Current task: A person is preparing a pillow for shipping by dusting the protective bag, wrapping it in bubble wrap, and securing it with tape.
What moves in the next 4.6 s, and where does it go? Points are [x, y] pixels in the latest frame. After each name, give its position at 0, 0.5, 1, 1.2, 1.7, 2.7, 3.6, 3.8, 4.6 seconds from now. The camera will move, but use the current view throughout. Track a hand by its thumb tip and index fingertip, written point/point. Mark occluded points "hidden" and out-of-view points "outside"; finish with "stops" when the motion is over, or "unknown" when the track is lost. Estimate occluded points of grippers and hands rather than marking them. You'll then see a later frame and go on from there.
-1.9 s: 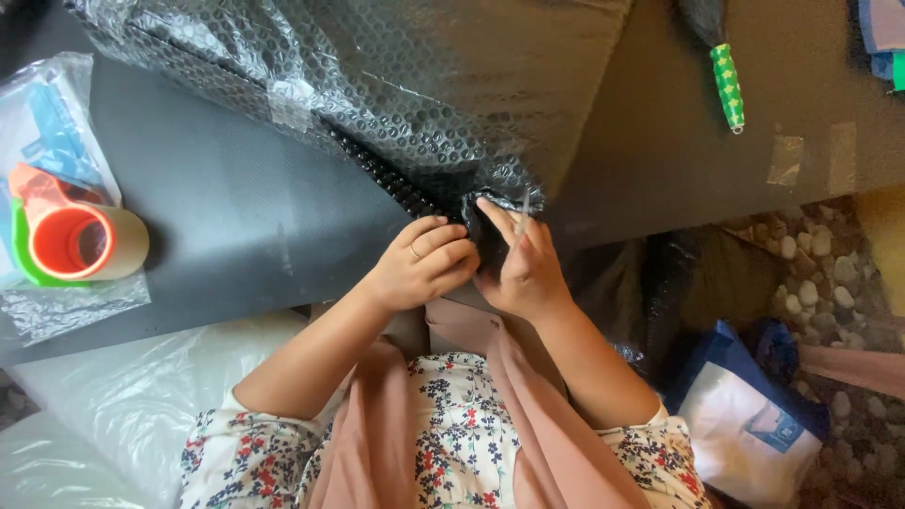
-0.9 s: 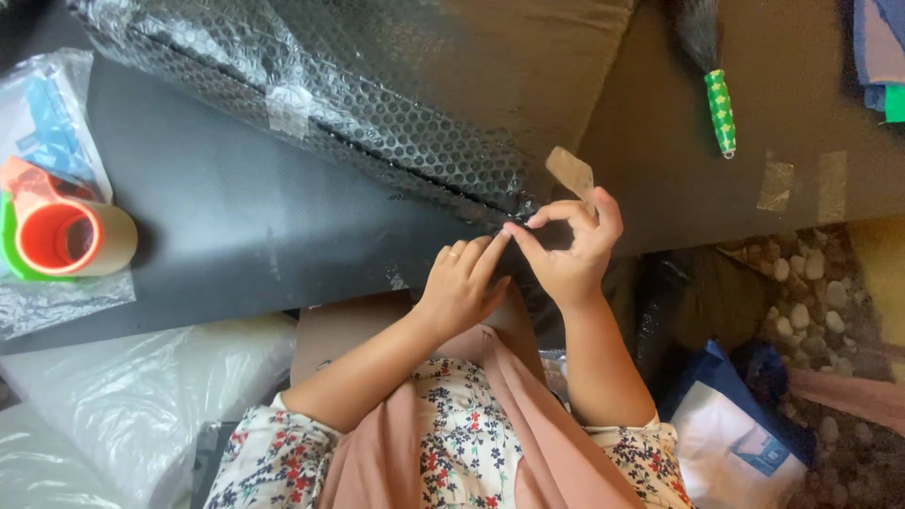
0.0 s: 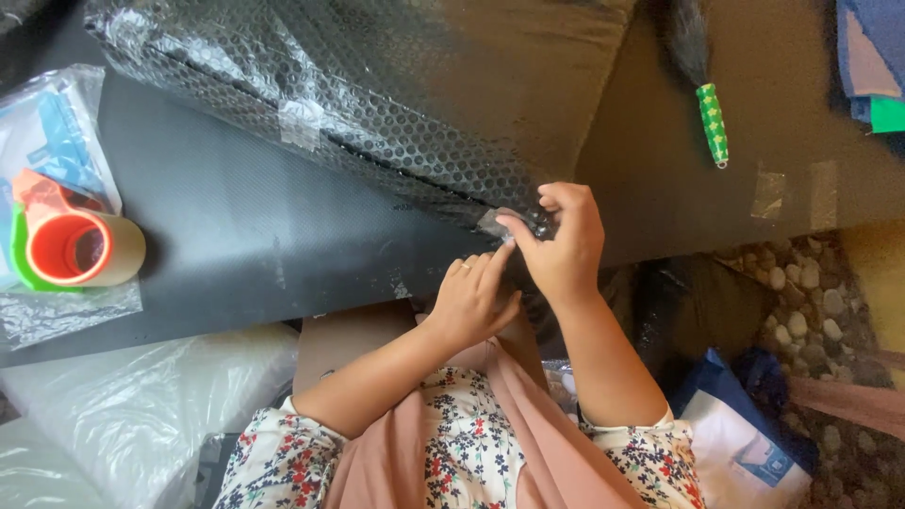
black bubble-wrapped pillow package: [375, 78] [375, 78] [384, 70] [369, 85] [349, 96] [411, 140] [382, 125] [385, 125] [388, 95]
left hand: [518, 292]/[510, 241] [523, 283]/[513, 232] [494, 310]/[477, 261] [424, 315]/[399, 284] [410, 303]/[382, 276] [309, 277]/[220, 230] [374, 283]/[345, 233] [382, 257]/[387, 246] [276, 253]/[275, 243]
right hand: [503, 215]/[545, 192] [509, 205]/[541, 181] [541, 208]/[548, 197] [473, 261]/[480, 249] [592, 84]/[590, 95] [614, 122]/[646, 85] [496, 290]/[496, 276] [444, 320]/[428, 294] [450, 305]/[442, 290]

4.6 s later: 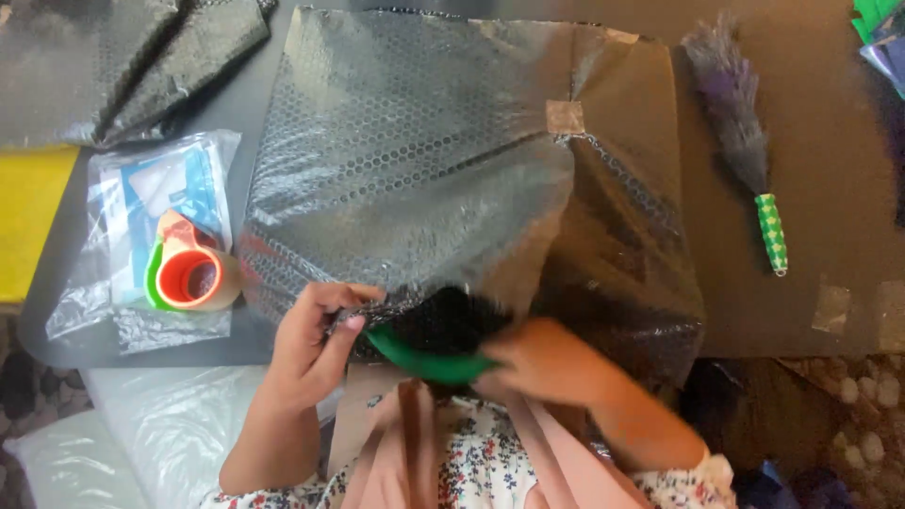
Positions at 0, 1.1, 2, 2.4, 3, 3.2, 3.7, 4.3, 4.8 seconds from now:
black bubble-wrapped pillow package: [467, 191] [460, 202] [469, 231] [463, 229] [469, 231] [469, 234] [473, 224] stops
left hand: [354, 316]/[355, 307] [442, 347]/[456, 308] [471, 337]/[490, 331] [462, 322]/[465, 302] [442, 373]/[458, 326] [451, 344]/[445, 343] [466, 286]/[462, 284] [453, 251]/[460, 244] [461, 241]/[462, 238]
right hand: [494, 380]/[488, 364] [604, 293]/[604, 292] [536, 332]/[553, 330] [546, 296]/[565, 312] [508, 307]/[502, 291] [495, 319]/[500, 289] [484, 348]/[503, 287] [536, 282]/[546, 271] [480, 292]/[481, 262]

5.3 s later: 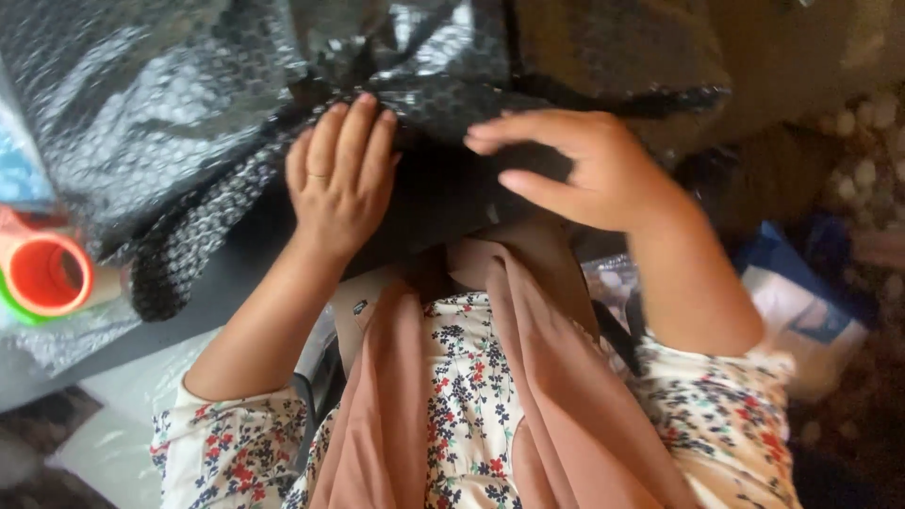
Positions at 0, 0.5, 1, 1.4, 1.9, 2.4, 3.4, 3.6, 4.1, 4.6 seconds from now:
black bubble-wrapped pillow package: [353, 64] [342, 78] [338, 75] [342, 35] [329, 18] outside [365, 5] [386, 10] [355, 21] [342, 17]
piece of clear tape: hidden hidden [739, 291] [473, 191] [419, 136] [369, 86] outside outside stops
left hand: [402, 155]/[390, 113] [327, 174]/[292, 143] [315, 174]/[298, 137] [330, 118]/[338, 80] [315, 115]/[311, 82] [251, 163]/[227, 137] [306, 280]/[305, 253] [335, 265]/[329, 261] [354, 217]/[369, 195] [344, 217]/[311, 199]
right hand: [501, 175]/[476, 138] [778, 263]/[781, 241] [753, 283]/[773, 292] [457, 175]/[489, 160] [373, 89]/[320, 22] [355, 111]/[326, 24] [374, 222]/[362, 230] [439, 239]/[400, 226] [402, 246]/[402, 246] [288, 209]/[292, 196]

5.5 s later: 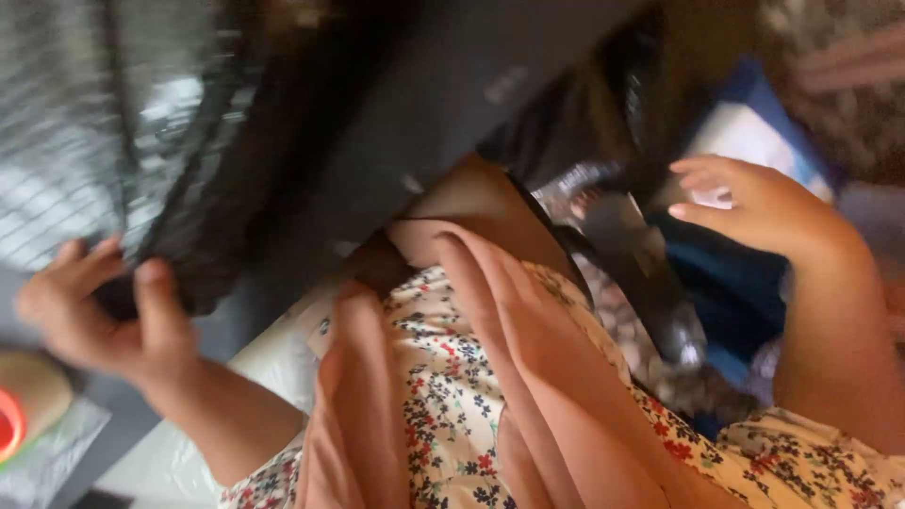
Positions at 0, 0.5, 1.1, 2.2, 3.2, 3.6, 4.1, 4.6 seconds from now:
black bubble-wrapped pillow package: [127, 120] [196, 128] [185, 118] [185, 48] [179, 70] [179, 93] [209, 102] [188, 101]
piece of clear tape: outside outside outside outside [159, 125] stops
piece of clear tape: [631, 212] [658, 220] [488, 281] [161, 213] outside outside stops
left hand: [148, 266]/[112, 255] [164, 260]/[133, 252] [191, 212]/[179, 207] [155, 245]/[106, 209] [128, 233]/outside [454, 209]/[456, 211] [438, 230]/[440, 229] [443, 249]/[440, 247]
right hand: [677, 212]/[674, 171] [679, 211]/[661, 210] [473, 278]/[480, 260] [228, 216]/[92, 162] [523, 212]/[499, 205] [558, 205]/[546, 185] [539, 164]/[535, 155] [453, 206]/[412, 161]

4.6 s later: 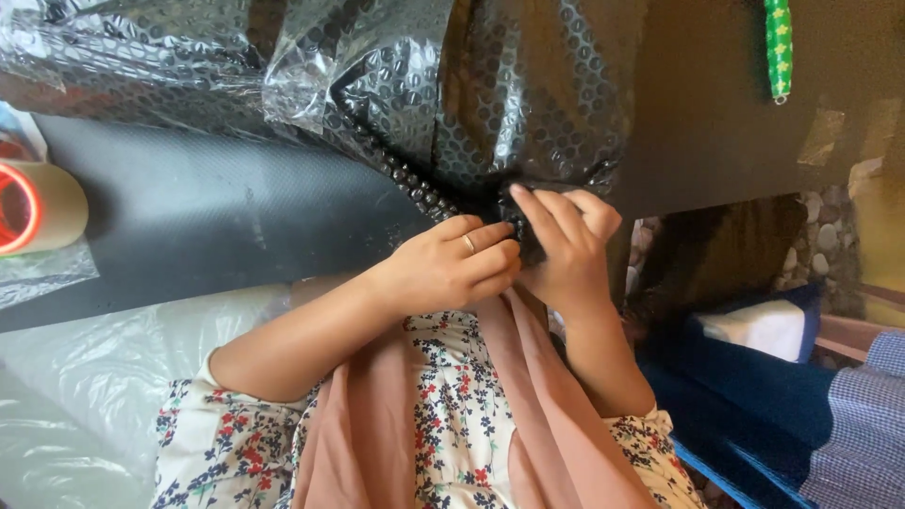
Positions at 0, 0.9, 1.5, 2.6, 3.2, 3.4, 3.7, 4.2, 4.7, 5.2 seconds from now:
black bubble-wrapped pillow package: [361, 78] [325, 71] [510, 149] [598, 184] [451, 106] [358, 54] [302, 7] outside outside outside
piece of clear tape: [297, 88] [297, 88] [297, 88] [297, 88] [297, 88] [297, 88] [297, 88] [297, 88] [297, 88] [320, 83]
piece of clear tape: hidden hidden [661, 477] [628, 499] [716, 324] [724, 220] [623, 196] [582, 156] [595, 172] [623, 124]
left hand: [520, 267]/[514, 264] [606, 151]/[634, 147] [604, 215]/[627, 190] [617, 226]/[619, 192] [579, 197]/[598, 180] [572, 203]/[593, 184] [577, 220]/[619, 190] [567, 219]/[605, 193] [523, 266]/[537, 242] [482, 167]/[463, 89]
right hand: [522, 235]/[514, 189] [589, 163]/[623, 158] [684, 357]/[687, 326] [635, 496]/[627, 495] [685, 337]/[696, 335] [685, 217]/[687, 201] [609, 174]/[608, 171] [572, 144]/[580, 81] [554, 160]/[576, 100] [501, 183]/[554, 109]

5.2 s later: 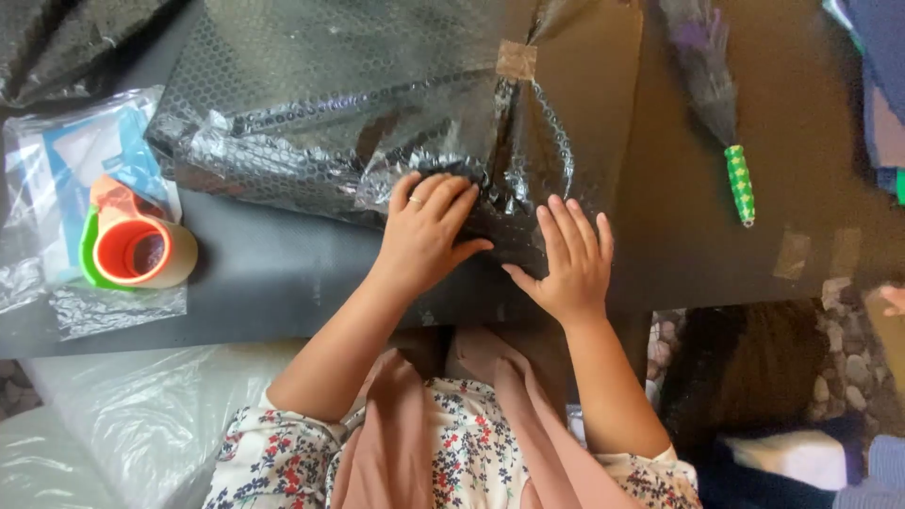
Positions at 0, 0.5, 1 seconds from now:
piece of clear tape: [379, 184] [404, 199] [397, 222]
piece of clear tape: [212, 141] [234, 197] [229, 208]
piece of clear tape: [571, 204] [588, 178] [589, 180]
left hand: [489, 245]/[477, 189] [512, 202]/[498, 199] [517, 222]/[494, 214]
right hand: [504, 262]/[542, 208] [546, 235]/[604, 161] [608, 257]/[607, 243]

